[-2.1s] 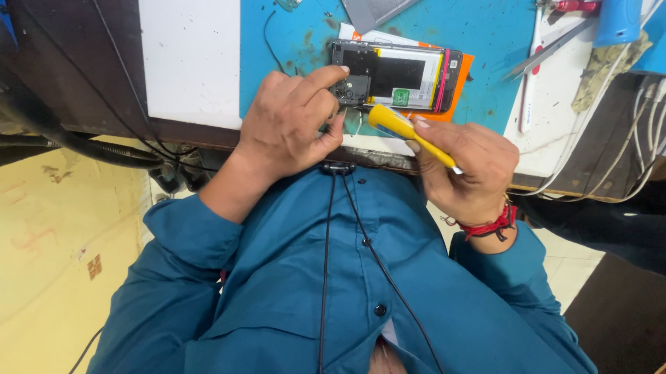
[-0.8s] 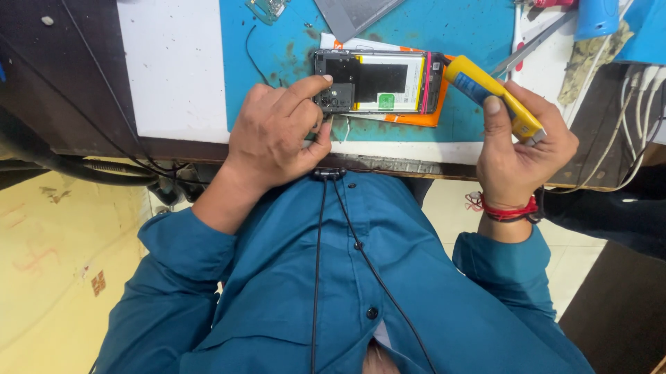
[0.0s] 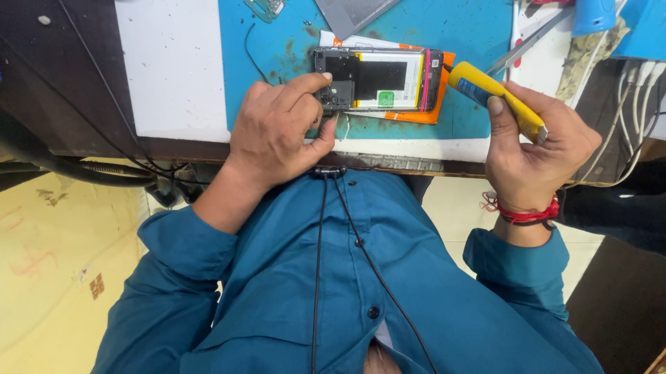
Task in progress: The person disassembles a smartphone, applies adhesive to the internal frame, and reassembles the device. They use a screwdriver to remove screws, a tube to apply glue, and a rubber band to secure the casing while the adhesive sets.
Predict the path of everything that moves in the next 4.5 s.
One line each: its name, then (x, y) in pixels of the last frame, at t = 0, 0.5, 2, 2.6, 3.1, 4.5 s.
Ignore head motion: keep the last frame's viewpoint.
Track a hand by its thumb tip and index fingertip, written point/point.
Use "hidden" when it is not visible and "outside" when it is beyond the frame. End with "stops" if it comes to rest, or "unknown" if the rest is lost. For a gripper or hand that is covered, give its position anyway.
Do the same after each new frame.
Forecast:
yellow and blue glue tube: (495, 99) (486, 124) (435, 100) (411, 98) (454, 74) outside
left hand: (330, 122)/(308, 126) (329, 121)/(306, 123) (254, 53)/(261, 44) outside unknown
right hand: (494, 100)/(511, 87) (486, 122)/(501, 114) (479, 97)/(451, 73) (449, 98)/(418, 42) (479, 74)/(449, 34) outside

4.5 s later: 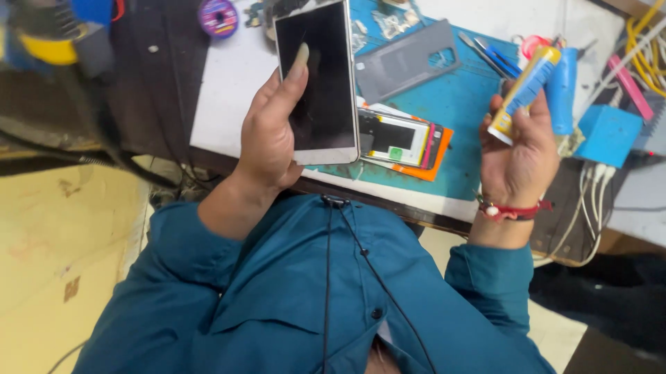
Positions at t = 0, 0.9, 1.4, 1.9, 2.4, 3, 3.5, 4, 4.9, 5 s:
opened smartphone with exposed battery: (387, 138) (387, 138) (387, 138) (387, 138) (416, 143) (412, 142) (410, 140) stops
yellow and blue glue tube: (524, 91) (485, 116) stops
white smartphone with black screen: (317, 85) (594, 127) hidden hidden hidden hidden hidden hidden hidden hidden
metal tweezers: (530, 151) (530, 151) (530, 151) (530, 151) (530, 151) (530, 151) (530, 151) (530, 151) (475, 140) (468, 140)
left hand: (293, 69)/(323, 47) (340, 173)/(347, 138) (342, 143)/(346, 125) (357, 150)/(359, 133) (407, 195)/(411, 155) (406, 197)/(409, 152) stops
right hand: (523, 109)/(531, 77) (526, 178)/(517, 169) (600, 180)/(600, 172) (592, 176)/(599, 168) (454, 169)/(465, 158) (441, 167)/(453, 147) (465, 168)/(476, 163) (515, 165)/(531, 158) (449, 156)/(460, 155) (447, 158)/(457, 154)

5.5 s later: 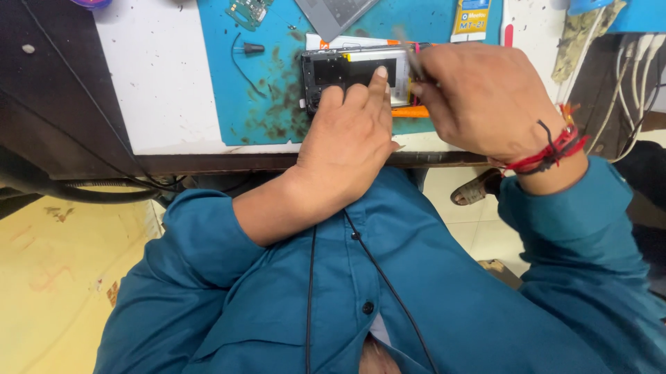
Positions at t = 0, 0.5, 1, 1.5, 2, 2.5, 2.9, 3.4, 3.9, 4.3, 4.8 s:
metal tweezers: (413, 60) (400, 56) (462, 49) (512, 57) (553, 33) (602, 50) (484, 67) (439, 55) (403, 52) (443, 66) (530, 8)
pink rubber band: (417, 50) (417, 95) (421, 88) (435, 98) (441, 88) (417, 82) (417, 82) (412, 92) (417, 104) hidden hidden
right hand: (417, 87)/(428, 73) (419, 85)/(425, 73) (479, 75)/(497, 69) (530, 81)/(546, 78) (553, 60)/(573, 67) (592, 45)/(592, 32) (450, 87)/(454, 84) (418, 73)/(432, 71) (414, 84)/(429, 73) (459, 94)/(478, 88) (535, 39)/(545, 20)

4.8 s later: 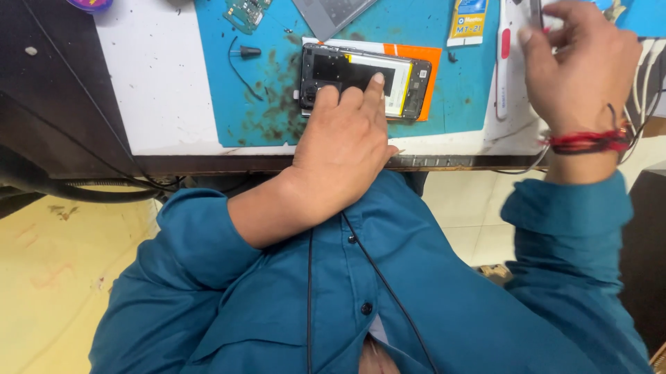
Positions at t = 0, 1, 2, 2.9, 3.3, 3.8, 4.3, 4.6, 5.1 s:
yellow and blue glue tube: (469, 15) (539, 22) (476, 47) (511, 62) (473, 133) (444, 148) (439, 149) (433, 152) (445, 156)
metal tweezers: (535, 12) hidden hidden (537, 54) stops
left hand: (387, 150)/(373, 90) (387, 151)/(374, 95) (389, 149)/(375, 93) (387, 150)/(376, 94) (378, 149)/(379, 92) (374, 147)/(380, 94) stops
right hand: (540, 44)/(550, 24) (533, 33)/(547, 19) (475, 50)/(483, 39) (507, 64)/(519, 52) (470, 131)/(480, 126) (443, 144)/(454, 136) (436, 147)/(448, 138) (431, 151)/(444, 148) (443, 156)/(459, 155)

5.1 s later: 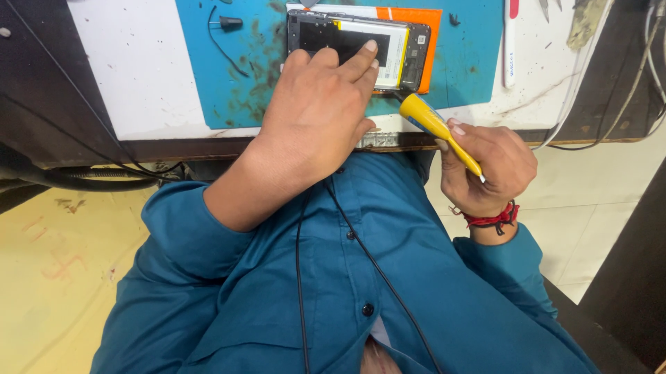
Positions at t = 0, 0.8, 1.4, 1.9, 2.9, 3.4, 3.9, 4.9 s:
yellow and blue glue tube: (438, 131) (531, 87) outside stops
gray phone back cover: (309, 3) (309, 3) outside (423, 2) (469, 1) (462, 6) (448, 19) (448, 19)
left hand: (364, 124)/(369, 64) (383, 123)/(375, 70) outside (388, 41)/(383, 30) outside unknown
right hand: (440, 134)/(456, 132) (534, 91)/(546, 83) (570, 60)/(626, 32) (426, 70)/outside (452, 33)/outside (477, 38)/(508, 12) (437, 67)/(460, 41) (319, 81)/(323, 59)

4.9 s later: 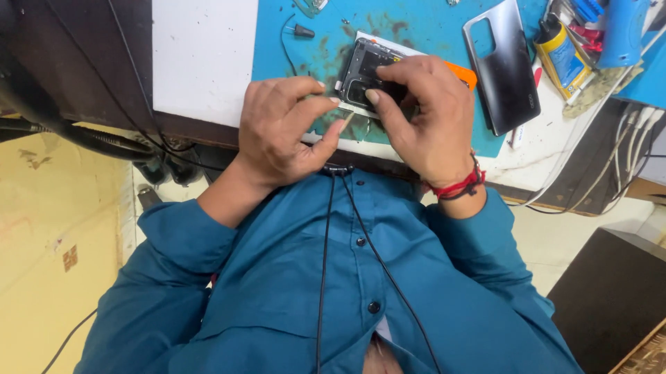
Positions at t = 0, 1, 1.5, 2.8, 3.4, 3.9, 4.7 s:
gray phone back cover: (502, 66) (502, 66) (502, 66) (502, 66) (502, 66) (501, 64) (403, 79)
left hand: (339, 121)/(330, 104) (343, 123)/(346, 96) (344, 123)/(341, 92) (348, 126)/(344, 91) (364, 128)/(363, 94) (370, 134)/(371, 85) (337, 115)/(330, 73)
right hand: (371, 94)/(383, 75) (363, 104)/(370, 88) (374, 108)/(370, 97) (372, 115)/(369, 94) (429, 98)/(433, 85) (484, 114)/(529, 75) (421, 123)/(438, 84)

